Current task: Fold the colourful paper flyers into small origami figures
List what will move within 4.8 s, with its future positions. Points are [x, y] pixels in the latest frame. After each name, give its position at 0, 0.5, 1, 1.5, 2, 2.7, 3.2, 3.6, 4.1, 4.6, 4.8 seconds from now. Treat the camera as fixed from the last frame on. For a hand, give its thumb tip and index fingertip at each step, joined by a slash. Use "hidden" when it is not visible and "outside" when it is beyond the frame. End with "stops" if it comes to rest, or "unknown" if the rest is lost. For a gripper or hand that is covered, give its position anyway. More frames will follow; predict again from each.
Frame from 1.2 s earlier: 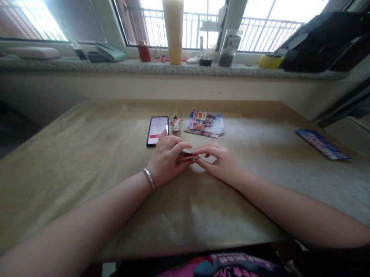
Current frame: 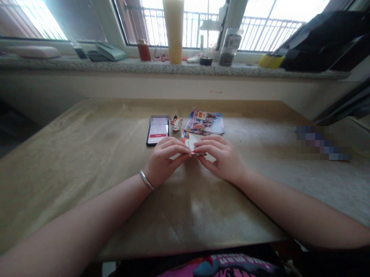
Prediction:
right hand: [200, 157]/[194, 154] [203, 154]/[200, 153] [203, 157]/[201, 156] [202, 153]/[202, 156] [202, 157]/[202, 156] [202, 158]/[200, 158] [202, 157]/[201, 157] [200, 157]/[198, 158] stops

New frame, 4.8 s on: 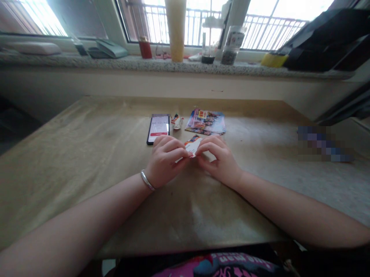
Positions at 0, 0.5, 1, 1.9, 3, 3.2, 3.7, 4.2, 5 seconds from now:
left hand: [192, 155]/[189, 158] [193, 155]/[191, 156] [194, 158]/[189, 161] [189, 157]/[185, 161] [188, 156]/[187, 159] [187, 155]/[188, 158] [182, 151]/[183, 151] [178, 151]/[181, 156] [187, 164]/[189, 161]
right hand: [199, 155]/[197, 157] [197, 157]/[196, 158] [198, 158]/[196, 159] [202, 155]/[201, 157] [206, 150]/[204, 148] [206, 150]/[204, 141] [209, 144]/[205, 142] [207, 154]/[205, 156] [207, 160]/[205, 162]

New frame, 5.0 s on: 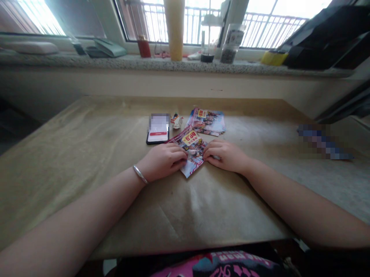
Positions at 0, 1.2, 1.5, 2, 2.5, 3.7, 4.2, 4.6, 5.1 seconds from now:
left hand: [187, 163]/[188, 160] [187, 168]/[198, 163] [187, 169]/[199, 164] [189, 173]/[197, 165] [190, 173]/[197, 165] [190, 174]/[197, 164] [191, 173]/[194, 157] [191, 179]/[196, 146] [192, 173]/[196, 144]
right hand: [207, 159]/[204, 161] [206, 149]/[204, 148] [208, 148]/[208, 149] [207, 147]/[206, 147] [208, 144]/[206, 144] [201, 147]/[209, 151] [201, 151]/[201, 148] stops

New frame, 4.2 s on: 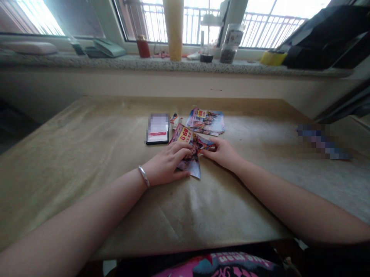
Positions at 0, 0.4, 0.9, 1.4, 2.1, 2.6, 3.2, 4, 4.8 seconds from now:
colourful paper flyer being folded: [190, 150] [189, 151] [190, 151] [190, 154] [188, 149] [190, 151] [191, 151] [192, 151] [194, 139]
left hand: [190, 173]/[193, 157] [191, 180]/[195, 146] [191, 173]/[195, 144] [193, 178]/[193, 136] [190, 161]/[189, 131] [193, 155]/[188, 151] [189, 150]/[188, 151] [189, 152]/[192, 151] [185, 150]/[186, 149]
right hand: [200, 152]/[200, 149] [200, 152]/[198, 147] [201, 152]/[199, 147] [199, 154]/[196, 150] [200, 151]/[197, 150] [200, 152]/[194, 153] [195, 155]/[195, 152] [196, 154]/[195, 154] [203, 150]/[201, 149]

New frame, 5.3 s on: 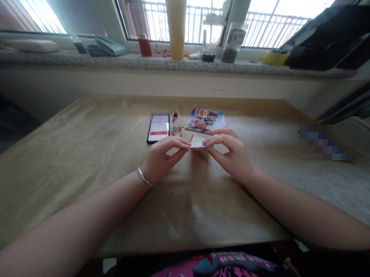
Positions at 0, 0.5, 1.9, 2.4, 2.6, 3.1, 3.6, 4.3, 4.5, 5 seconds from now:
left hand: [188, 150]/[188, 150] [187, 150]/[187, 149] [193, 153]/[192, 152] [192, 153]/[191, 153] [193, 153]/[192, 153] [194, 154]/[192, 156] [193, 155]/[191, 158] stops
right hand: [207, 147]/[206, 147] [209, 146]/[208, 147] [202, 152]/[200, 154] [202, 152]/[201, 154] [200, 153]/[200, 155] [199, 153]/[198, 155] [199, 154]/[197, 155] [199, 155]/[196, 157] [199, 154]/[197, 156] [202, 152]/[200, 154]

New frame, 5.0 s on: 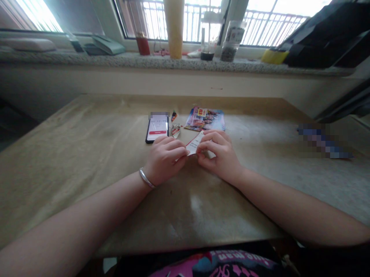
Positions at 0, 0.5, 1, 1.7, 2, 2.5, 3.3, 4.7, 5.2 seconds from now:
colourful paper flyer being folded: [194, 145] [195, 142] [195, 137] [198, 137] [199, 137] [197, 139] [196, 146] [193, 149] [193, 151]
left hand: [189, 153]/[187, 158] [190, 153]/[186, 154] [190, 153]/[187, 156] [181, 144]/[177, 146] [179, 143]/[177, 143] [179, 144]/[182, 144] [180, 147]/[184, 148] [183, 152]/[179, 153] [189, 166]/[187, 167]
right hand: [200, 152]/[198, 154] [200, 151]/[198, 153] [198, 151]/[197, 153] [202, 149]/[203, 153] [206, 148]/[207, 152] [203, 152]/[206, 153] [210, 142]/[205, 137] [205, 158]/[205, 160] [207, 157]/[206, 158]

